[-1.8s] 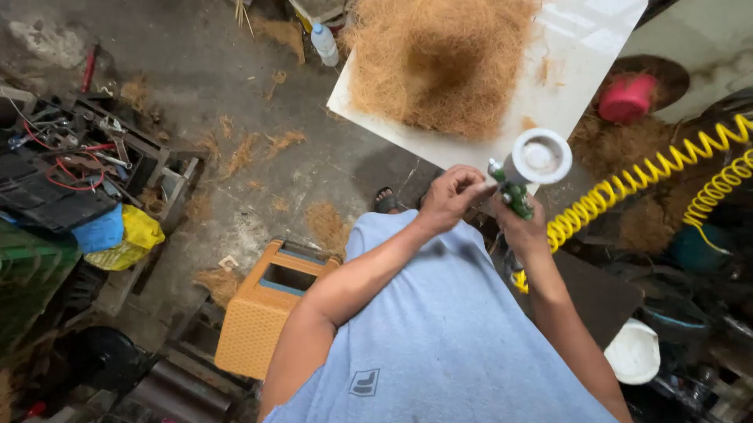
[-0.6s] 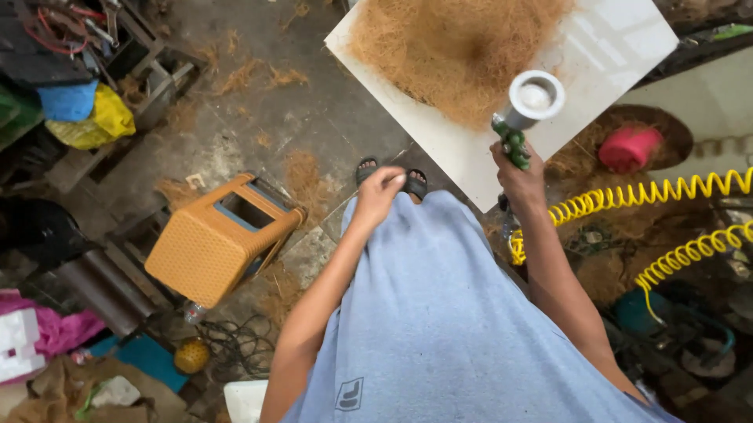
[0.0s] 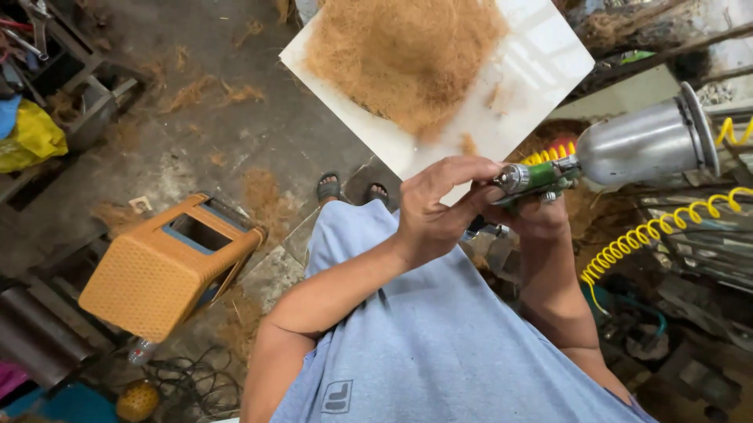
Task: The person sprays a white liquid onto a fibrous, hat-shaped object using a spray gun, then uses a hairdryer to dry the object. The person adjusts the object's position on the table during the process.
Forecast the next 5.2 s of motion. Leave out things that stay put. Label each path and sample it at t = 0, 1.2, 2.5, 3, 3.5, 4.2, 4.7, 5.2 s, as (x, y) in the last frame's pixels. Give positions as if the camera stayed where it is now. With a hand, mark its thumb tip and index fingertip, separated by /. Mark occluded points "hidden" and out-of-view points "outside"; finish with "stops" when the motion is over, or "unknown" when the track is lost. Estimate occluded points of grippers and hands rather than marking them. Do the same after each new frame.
green spray gun with metal cup: (576, 167) (469, 194) (467, 203) (466, 201) (461, 201) (461, 204) (458, 204) (451, 207)
round white spray cup lid: (701, 129) (469, 175) (476, 181) (470, 173) (459, 173) (457, 178) (465, 177) (460, 181)
left hand: (506, 189)/(500, 167) (429, 172)/(409, 127) (493, 224)/(471, 187) (483, 217)/(473, 170) (472, 215)/(454, 177) (470, 218)/(444, 189) (488, 218)/(484, 157) (480, 220)/(475, 168)
right hand: (530, 205)/(482, 187) (450, 189)/(463, 154) (436, 197)/(449, 177) (441, 194)/(448, 174) (434, 195)/(440, 176) (435, 200)/(444, 179) (438, 196)/(440, 180) (432, 205)/(435, 188)

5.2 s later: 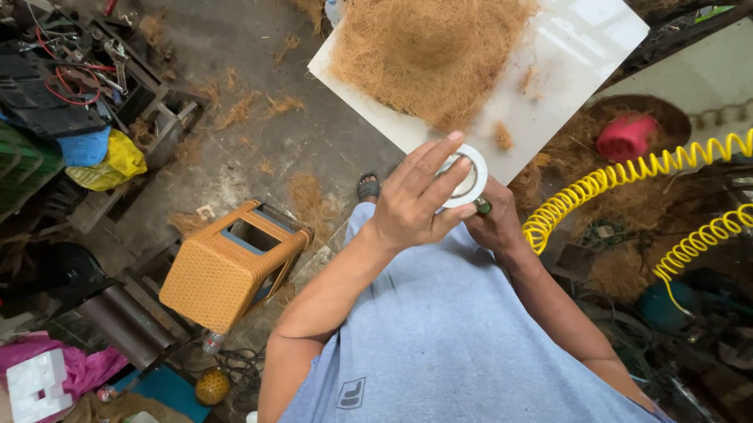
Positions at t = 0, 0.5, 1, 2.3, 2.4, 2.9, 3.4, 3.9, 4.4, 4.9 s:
green spray gun with metal cup: (474, 201) (476, 203) (463, 185) (527, 122) (524, 123) (526, 123) (521, 130) (506, 133) (496, 147) (489, 161)
round white spray cup lid: (456, 175) (466, 181) (427, 135) (473, 140) (472, 139) (468, 143) (461, 150) (451, 154) (429, 107) (483, 118)
left hand: (479, 213)/(472, 160) (487, 215)/(469, 175) (394, 130)/(422, 147) (456, 135)/(474, 135) (454, 137)/(472, 135) (446, 141)/(464, 140) (465, 155)/(461, 148) (424, 133)/(448, 142) (410, 127)/(423, 111) (482, 153)/(492, 136)
right hand: (454, 200)/(457, 183) (451, 202)/(454, 177) (451, 189)/(453, 174) (471, 130)/(474, 143) (476, 135)/(486, 142) (486, 139)/(493, 137) (478, 145)/(482, 144) (467, 150)/(468, 147) (471, 160)/(480, 151) (466, 159)/(466, 152)

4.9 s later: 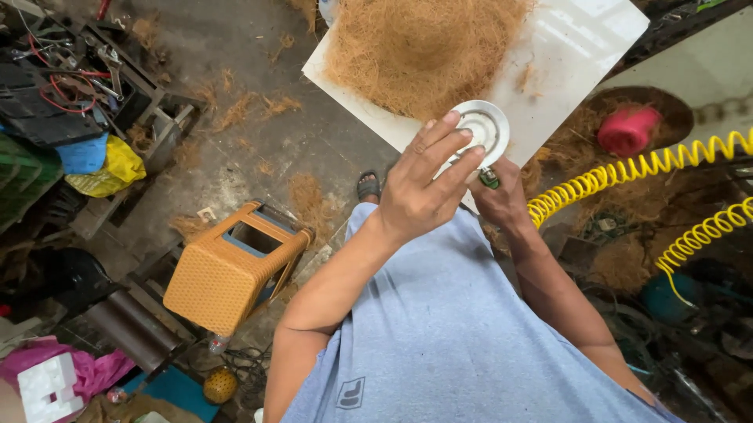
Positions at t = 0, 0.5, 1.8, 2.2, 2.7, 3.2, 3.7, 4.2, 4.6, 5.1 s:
green spray gun with metal cup: (485, 168) (486, 171) (506, 68) (501, 89) (479, 129) (482, 124) (421, 139) (421, 107) (432, 60) (440, 111)
round white spray cup lid: (475, 133) (473, 141) (531, 21) (520, 44) (484, 96) (501, 87) (434, 111) (445, 76) (462, 28) (460, 77)
left hand: (475, 168)/(485, 151) (503, 172)/(479, 107) (367, 194)/(350, 179) (356, 217)/(344, 209) (357, 222)/(346, 217) (327, 162)/(327, 159) (312, 87)/(323, 95) (277, 120)/(290, 130) (280, 128)/(289, 132) (302, 139)/(307, 141)
right hand: (462, 167)/(461, 159) (466, 163)/(456, 158) (478, 89)/(480, 106) (479, 110)/(480, 126) (462, 152)/(469, 159) (457, 144)/(454, 154) (400, 151)/(406, 160) (401, 118)/(397, 135) (407, 74)/(403, 87) (419, 124)/(416, 138)

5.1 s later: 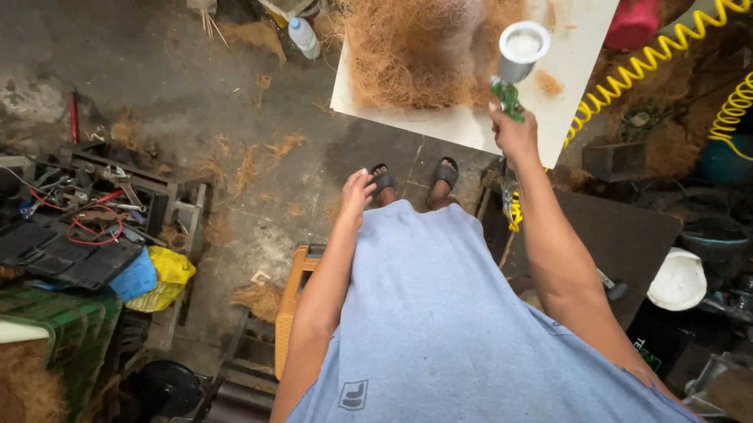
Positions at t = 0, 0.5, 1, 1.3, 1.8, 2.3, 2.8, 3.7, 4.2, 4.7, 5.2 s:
green spray gun with metal cup: (511, 85) (555, 100) (579, 27) outside outside (584, 40) (506, 76) (651, 20) (640, 77) (592, 53) (540, 65)
round white spray cup lid: (524, 42) (556, 64) outside outside outside (566, 11) (479, 57) outside (675, 28) (608, 5) (524, 37)
brown fibrous hat-shaped object: (424, 45) (424, 45) (424, 45) (424, 45) (424, 45) (424, 45) (424, 45) (424, 45) (438, 12) (435, 5) outside
left hand: (366, 171)/(364, 170) (427, 152)/(422, 151) (463, 177)/(453, 174) (458, 198)/(449, 193) (458, 201)/(447, 197) (461, 195)/(451, 193) (455, 209)/(447, 206) (445, 102)/(431, 106) (391, 82)/(396, 91) (417, 85)/(417, 89) (432, 97)/(438, 104)
right hand: (491, 107)/(493, 121) (543, 123)/(551, 133) (571, 58)/(580, 72) (574, 7)/(593, 16) (567, 18)/(579, 33) (586, 69)/(601, 76) (517, 101)/(527, 100) (614, 49)/(610, 46) (610, 98)/(606, 103) (572, 80)/(567, 92) (537, 90)/(548, 97)

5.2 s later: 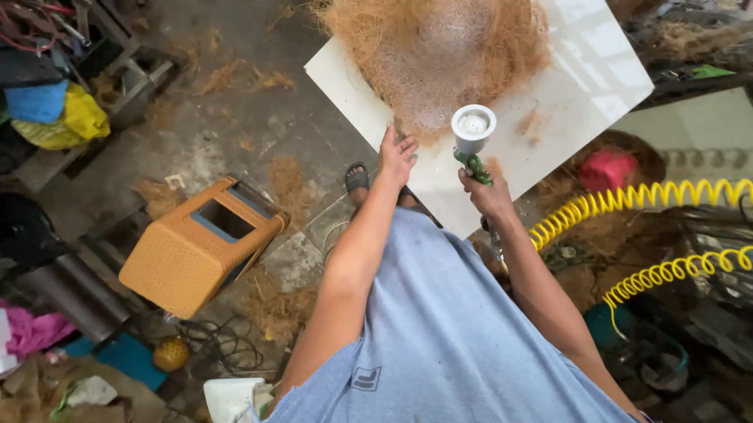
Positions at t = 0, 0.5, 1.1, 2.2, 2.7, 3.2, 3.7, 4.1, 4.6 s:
green spray gun with metal cup: (472, 153) (528, 116) (542, 33) (489, 141) (545, 142) (529, 166) (495, 157) (509, 130) (527, 91)
round white spray cup lid: (473, 122) (535, 81) hidden (485, 112) (563, 108) (546, 134) (509, 128) (528, 100) (547, 40)
brown fibrous hat-shaped object: (441, 49) (441, 49) (441, 49) (441, 49) (439, 41) (433, 33) (432, 35) (434, 54) (434, 54)
left hand: (389, 122)/(398, 132) (392, 124)/(396, 130) (401, 126)/(404, 124) (409, 126)/(406, 128) (411, 120)/(406, 123) (392, 121)/(393, 123) (355, 83)/(356, 82) (342, 123)/(336, 123) (358, 182)/(351, 176)
right hand: (458, 172)/(465, 183) (510, 137)/(513, 155) (524, 56)/(522, 71) (480, 168)/(484, 167) (521, 161)/(519, 170) (508, 181)/(509, 182) (474, 173)/(476, 179) (487, 150)/(489, 152) (502, 117)/(501, 134)

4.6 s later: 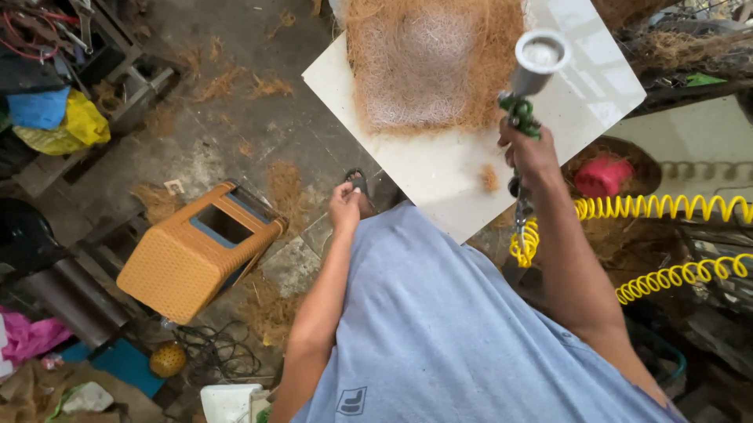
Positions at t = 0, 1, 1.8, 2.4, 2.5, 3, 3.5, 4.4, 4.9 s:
green spray gun with metal cup: (524, 100) (517, 119) (453, 151) (591, 177) (587, 180) (593, 181) (575, 197) (579, 223) (558, 223)
round white spray cup lid: (542, 51) (526, 80) (458, 121) (640, 157) (632, 159) (636, 162) (614, 182) (622, 214) (594, 214)
brown fibrous hat-shaped object: (432, 56) (432, 56) (432, 56) (437, 45) (436, 44) (436, 41) (433, 38) (483, 49) (485, 58)
left hand: (358, 188)/(351, 182) (362, 191)/(346, 179) (384, 177)/(375, 170) (449, 125)/(446, 126) (450, 123)/(448, 124) (330, 75)/(324, 80) outside/(339, 6) (377, 32)/(377, 39) outside/(401, 8)
right hand: (499, 125)/(498, 142) (501, 139)/(503, 157) (437, 174)/(444, 176) (560, 185)/(554, 187) (560, 187)/(554, 189) (564, 188)/(559, 190) (548, 203)/(547, 204) (551, 220)/(549, 221) (534, 221)/(530, 222)

